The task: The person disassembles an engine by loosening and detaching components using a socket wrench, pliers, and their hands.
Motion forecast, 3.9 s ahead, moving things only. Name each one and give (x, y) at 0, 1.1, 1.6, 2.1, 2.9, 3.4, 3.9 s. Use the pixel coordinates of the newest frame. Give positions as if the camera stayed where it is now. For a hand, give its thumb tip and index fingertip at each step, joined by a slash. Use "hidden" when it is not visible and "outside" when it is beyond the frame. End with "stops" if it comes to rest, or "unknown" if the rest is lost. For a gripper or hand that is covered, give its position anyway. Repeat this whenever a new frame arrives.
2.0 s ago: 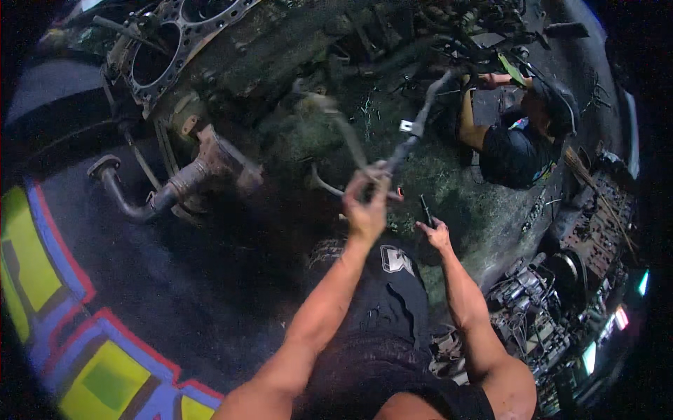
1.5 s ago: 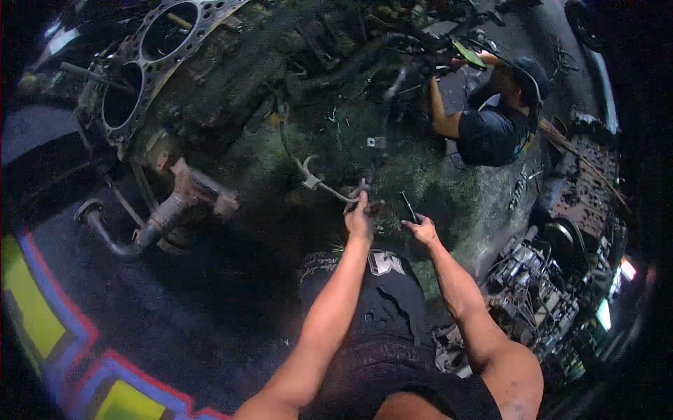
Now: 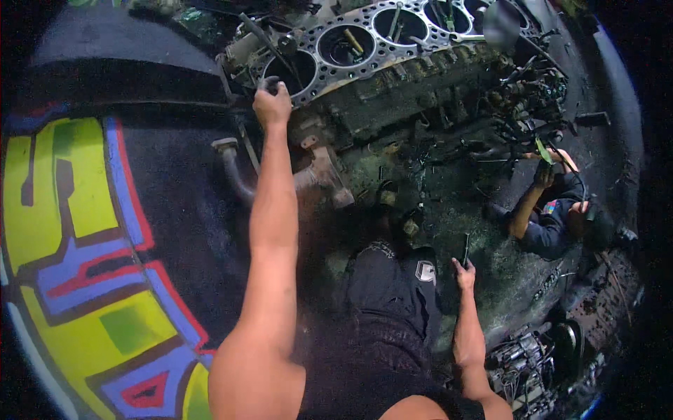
extension bar with socket: (466, 252) (501, 196) (539, 282) (566, 320) (570, 287) (548, 264) (498, 181)
ratchet wrench: (271, 85) (445, 186) (539, 300) (555, 275) (562, 358) (537, 300) (474, 214)
left hand: (285, 78)/(278, 75) (452, 158)/(455, 163) (563, 308)/(560, 306) (594, 311)/(593, 290) (591, 250)/(593, 275) (557, 241)/(555, 242) (503, 168)/(492, 168)
right hand: (454, 257)/(457, 257) (491, 245)/(501, 228) (511, 319)/(539, 284) (542, 303)/(540, 285) (560, 358)/(583, 339) (542, 294)/(547, 287) (502, 208)/(497, 210)

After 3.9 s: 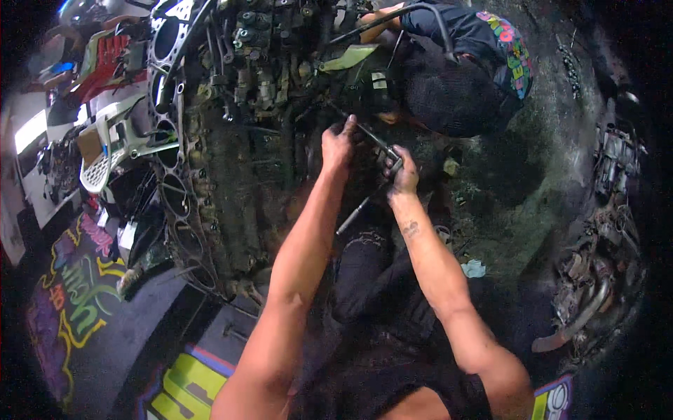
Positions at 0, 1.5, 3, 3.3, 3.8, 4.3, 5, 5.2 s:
extension bar with socket: (364, 130) (369, 117) (369, 115) (371, 121) (373, 116) (379, 114) (374, 118) (373, 119)
ratchet wrench: (373, 193) (393, 180) (397, 178) (423, 169) (426, 166) (343, 183) (167, 154) (176, 146)
left hand: (352, 116)/(352, 122) (387, 202)/(379, 190) (382, 111)/(382, 119) (371, 111)/(380, 116) (370, 109)/(381, 114) (376, 110)/(382, 110) (390, 107)/(392, 102) (401, 98)/(407, 92)
right hand: (399, 143)/(396, 151) (405, 126)/(408, 132) (423, 136)/(408, 140) (432, 155)/(423, 148) (442, 159)/(427, 143) (343, 216)/(338, 194) (184, 197)/(167, 201) (181, 187)/(160, 190)

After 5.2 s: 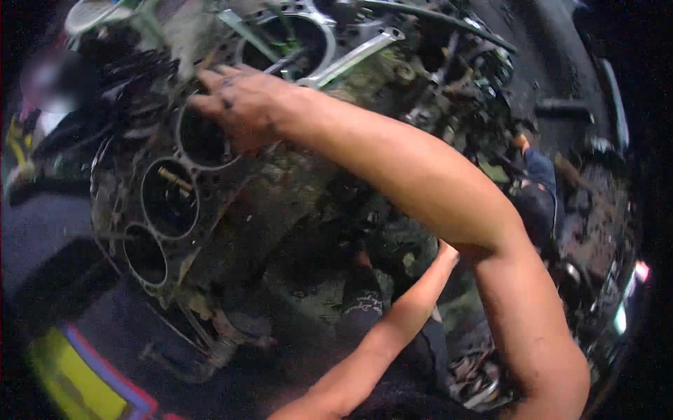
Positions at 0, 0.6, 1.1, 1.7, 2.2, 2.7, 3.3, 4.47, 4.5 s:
ratchet wrench: (279, 64) (254, 87) stops
left hand: (468, 209)/(468, 206) (443, 207)/(435, 206) (443, 191)/(413, 184) (437, 196)/(439, 198) (436, 196)/(449, 200) (443, 193)/(438, 199) (438, 201)/(449, 206) (442, 197)/(438, 201) (443, 196)/(438, 201)
right hand: (228, 120)/(191, 94) (460, 235)/(442, 239) (439, 227)/(438, 225) (456, 223)/(442, 227) (453, 226)/(442, 232) (452, 227)/(444, 229) (445, 227)/(441, 230) stops

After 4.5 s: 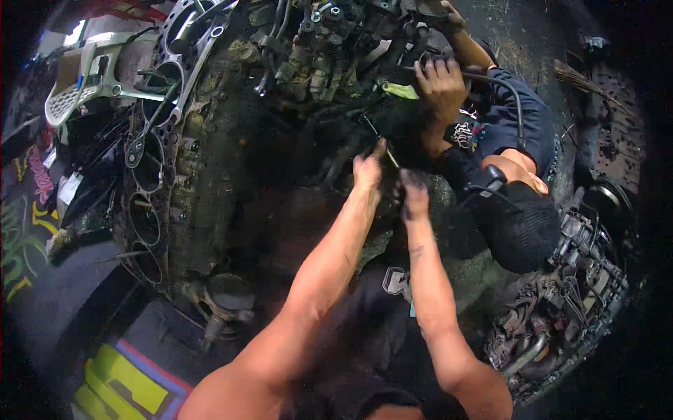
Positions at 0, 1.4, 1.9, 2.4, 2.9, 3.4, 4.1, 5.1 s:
extension bar with socket: (383, 144) (388, 146) (387, 151) (388, 150) (389, 154) (381, 165) (349, 209) (337, 230)
left hand: (383, 137)/(384, 143) (387, 142)/(385, 146) (384, 141)/(382, 142) (395, 142)/(396, 147) (384, 140)/(388, 144) (379, 147)/(393, 156) (364, 208)/(363, 214) (337, 223)/(345, 237)
right hand: (403, 170)/(400, 175) (403, 170)/(407, 168) (400, 170)/(406, 170) (403, 174)/(407, 168) (402, 170)/(409, 169) (395, 188)/(395, 188) (350, 144)/(356, 145) (369, 165)/(385, 158)

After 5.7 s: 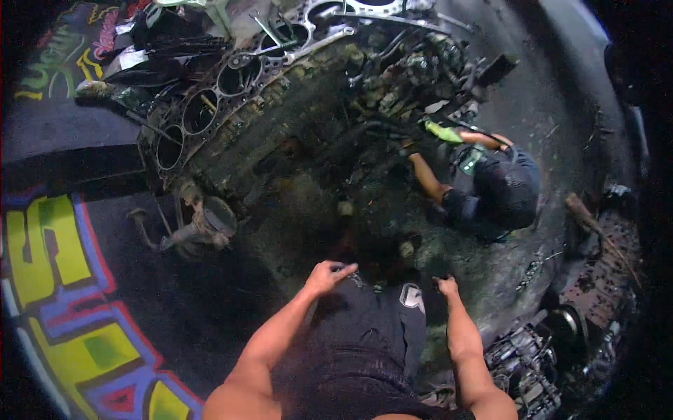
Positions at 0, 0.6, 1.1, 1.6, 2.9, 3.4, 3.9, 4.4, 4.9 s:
extension bar with socket: (340, 269) (295, 283) (272, 264) (271, 215) (294, 44) (290, 40) (292, 37) stops
green-handled pliers: (282, 26) (282, 26) (281, 27) (319, 25) (398, 184) (423, 167) (432, 158) stops
left hand: (354, 265)/(346, 267) (296, 278)/(293, 284) (274, 258)/(277, 270) (273, 215)/(275, 203) (300, 45)/(293, 36) (297, 44)/(288, 36) (295, 43)/(283, 37) (303, 44)/(291, 37) (297, 45)/(288, 37)
right hand: (436, 273)/(445, 274) (395, 163)/(382, 135) (303, 26)/(286, 19) (335, 22)/(346, 15) (393, 204)/(392, 189) (409, 190)/(417, 179) (422, 174)/(434, 167) (438, 173)/(437, 166) (423, 170)/(429, 168)

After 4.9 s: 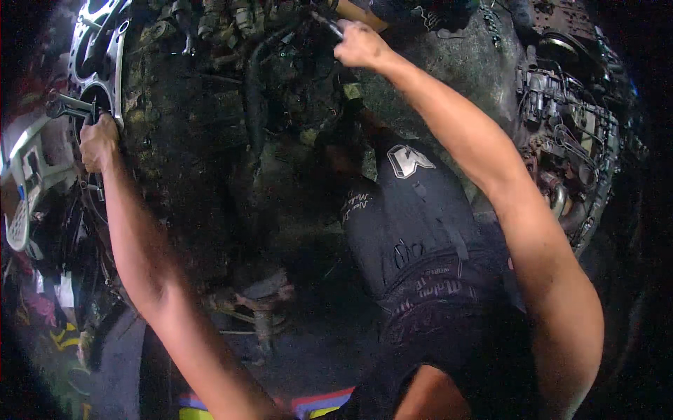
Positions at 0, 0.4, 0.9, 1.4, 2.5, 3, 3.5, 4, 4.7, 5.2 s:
extension bar with socket: (95, 111) (94, 109) (97, 107) (96, 112) (96, 117) (96, 109) (92, 122) (88, 132) (91, 139) (355, 169)
green-handled pliers: (331, 25) (340, 18) (331, 29) (338, 34) (341, 36) (417, 44) (349, 19) (357, 15) (420, 53) (443, 54)
left hand: (102, 112)/(90, 120) (101, 111)/(89, 118) (104, 108)/(92, 120) (104, 106)/(93, 116) (103, 113)/(90, 127) (102, 105)/(89, 111) (98, 117)/(84, 126) (94, 124)/(81, 132) (86, 131)/(78, 143) (348, 165)/(337, 167)
right hand: (341, 41)/(342, 33) (342, 49)/(346, 25) (320, 57)/(326, 37) (340, 47)/(332, 35) (350, 51)/(347, 39) (411, 61)/(413, 58) (343, 44)/(330, 44) (336, 42)/(334, 41) (411, 70)/(410, 61) (448, 62)/(447, 54)

